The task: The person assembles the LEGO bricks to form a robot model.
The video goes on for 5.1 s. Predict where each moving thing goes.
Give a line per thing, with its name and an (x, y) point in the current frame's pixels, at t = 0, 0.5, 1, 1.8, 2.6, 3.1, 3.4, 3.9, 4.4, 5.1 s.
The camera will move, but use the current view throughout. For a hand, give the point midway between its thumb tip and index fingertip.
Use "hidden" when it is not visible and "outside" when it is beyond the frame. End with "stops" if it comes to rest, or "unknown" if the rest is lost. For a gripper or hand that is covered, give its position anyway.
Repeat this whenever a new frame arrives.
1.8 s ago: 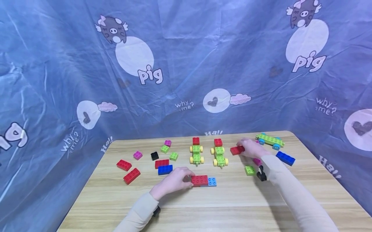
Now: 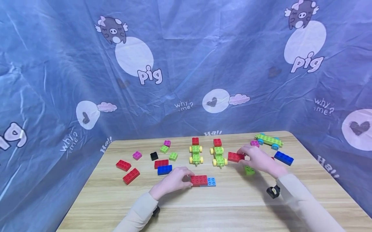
long red brick: (236, 157) (227, 168) (221, 175) (216, 179) stops
left hand: (197, 182) (197, 182) (197, 182) (197, 182) (201, 182) (202, 181) (204, 182) (207, 181) (208, 181) (205, 182)
right hand: (243, 160) (233, 170) (228, 179) (221, 182) stops

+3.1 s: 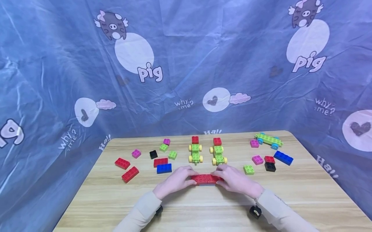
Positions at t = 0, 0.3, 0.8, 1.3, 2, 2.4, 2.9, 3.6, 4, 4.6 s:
long red brick: (214, 179) (214, 178) (215, 178) (215, 178) (215, 178) (215, 178) (215, 179) (221, 173) (224, 164) (227, 146)
red brick with light blue plate: (201, 180) (201, 180) (202, 179) (202, 179) (201, 179) (200, 179) (201, 179) (206, 174) (209, 164) (212, 146)
left hand: (202, 181) (204, 181) (207, 181) (208, 181) (204, 181) (196, 180) (197, 180) (202, 175) (203, 165) (196, 144)
right hand: (218, 181) (217, 181) (217, 181) (217, 181) (218, 181) (218, 182) (219, 182) (224, 174) (228, 165) (230, 147)

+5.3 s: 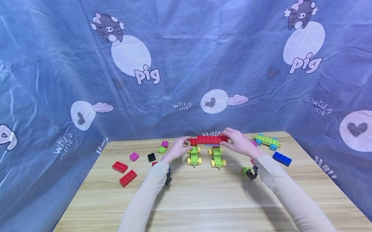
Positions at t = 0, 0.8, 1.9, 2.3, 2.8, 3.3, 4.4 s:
long red brick: (220, 139) (217, 140) (212, 140) (212, 141) (211, 140) (213, 139) (214, 145)
red brick with light blue plate: (206, 140) (204, 140) (199, 141) (198, 143) (197, 142) (199, 141) (201, 146)
right hand: (223, 141) (221, 140) (215, 141) (214, 142) (217, 139) (219, 139) (220, 144)

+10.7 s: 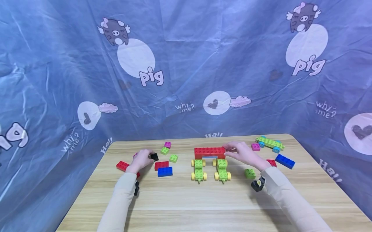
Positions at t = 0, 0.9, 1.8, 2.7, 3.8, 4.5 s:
small black brick: (154, 157) (162, 149) (178, 150) (190, 147) (194, 148) (193, 148)
left hand: (156, 159) (164, 150) (181, 151) (193, 148) (196, 149) (197, 150)

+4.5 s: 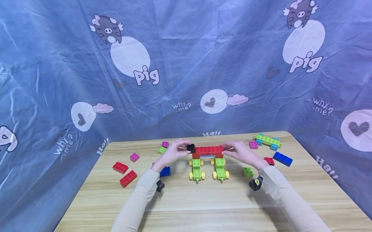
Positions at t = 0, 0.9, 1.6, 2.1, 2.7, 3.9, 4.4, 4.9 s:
small black brick: hidden hidden (272, 167) (272, 167) hidden (268, 169) (269, 171) (271, 175)
right hand: (225, 151) (225, 151) (225, 151) (225, 151) (233, 150) (273, 172) (276, 175) (278, 180)

